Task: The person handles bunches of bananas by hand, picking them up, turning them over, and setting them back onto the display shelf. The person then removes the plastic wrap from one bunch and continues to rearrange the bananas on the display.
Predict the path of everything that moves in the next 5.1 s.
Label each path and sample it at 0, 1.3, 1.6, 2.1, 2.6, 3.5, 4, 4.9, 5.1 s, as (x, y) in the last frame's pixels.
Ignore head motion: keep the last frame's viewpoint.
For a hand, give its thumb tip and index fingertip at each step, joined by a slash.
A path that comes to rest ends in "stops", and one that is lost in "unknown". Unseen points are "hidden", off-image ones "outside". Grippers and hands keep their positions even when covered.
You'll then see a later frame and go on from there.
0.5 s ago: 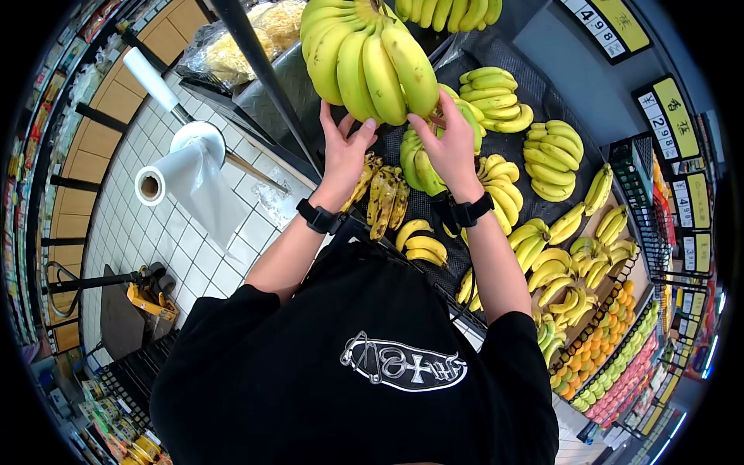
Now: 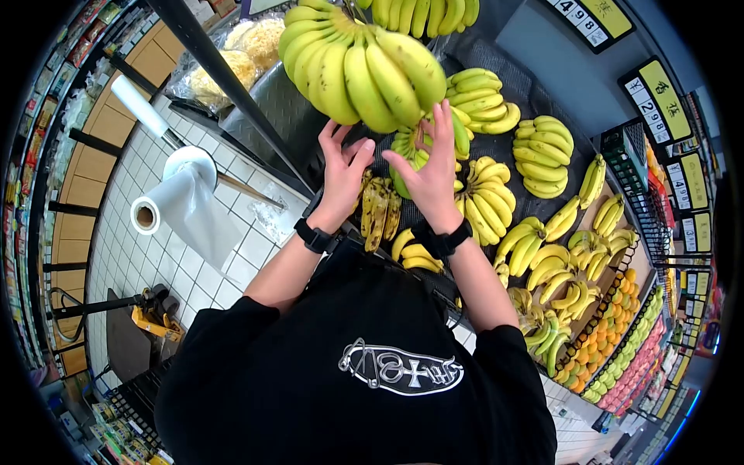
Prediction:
large green-yellow banana bunch: (358, 67) (319, 89) (347, 58) stops
left hand: (366, 138)/(335, 117) (364, 155)/(328, 114) (351, 201)/(350, 184) (382, 214)/(385, 202) (425, 246)/(430, 236) (446, 278)/(454, 261) (470, 295)/(475, 280) (509, 342)/(514, 334) (528, 370)/(533, 362)
right hand: (388, 152)/(433, 103) (408, 143)/(408, 127) (489, 217)/(487, 205) (508, 286)/(509, 275) (485, 298)/(484, 289) (516, 334)/(517, 327) (519, 341)/(519, 336) (523, 405)/(527, 401) (555, 443)/(564, 440)

